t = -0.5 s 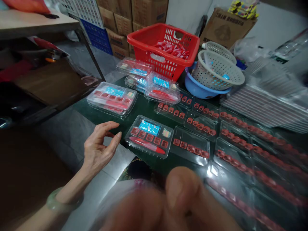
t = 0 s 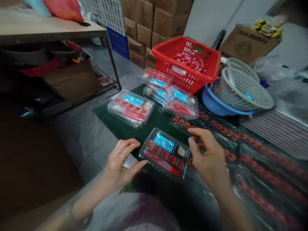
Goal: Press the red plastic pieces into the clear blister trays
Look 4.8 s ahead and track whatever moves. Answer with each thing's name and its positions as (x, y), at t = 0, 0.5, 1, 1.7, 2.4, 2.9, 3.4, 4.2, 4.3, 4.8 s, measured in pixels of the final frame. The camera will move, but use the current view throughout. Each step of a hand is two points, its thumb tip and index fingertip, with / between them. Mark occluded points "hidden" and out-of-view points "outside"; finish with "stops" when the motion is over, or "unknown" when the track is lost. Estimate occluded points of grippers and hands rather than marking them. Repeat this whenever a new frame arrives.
clear blister tray with a row of red pieces: (165, 153) (164, 153) (166, 158) (172, 175) (178, 197) (182, 193) (177, 204) (178, 203) (178, 202) (178, 199)
small red plastic piece: (150, 146) (150, 144) (148, 147) (154, 151) hidden hidden (196, 169) (205, 171) (203, 171) (199, 166)
left hand: (143, 160)/(141, 145) (143, 160)/(144, 146) (137, 158)/(138, 141) (153, 154)/(156, 145) (174, 161)/(182, 166) (190, 156)/(198, 162) (178, 148)/(212, 174) (181, 152)/(206, 165) (184, 154)/(209, 165) (180, 150)/(206, 160)
right hand: (193, 143)/(189, 133) (174, 141)/(174, 141) (176, 145)/(181, 142) (188, 172)/(197, 175) (188, 168)/(183, 159) (196, 157)/(193, 155) (197, 169)/(190, 166) (203, 168)/(198, 166) (200, 171)/(193, 167) (202, 165)/(199, 164)

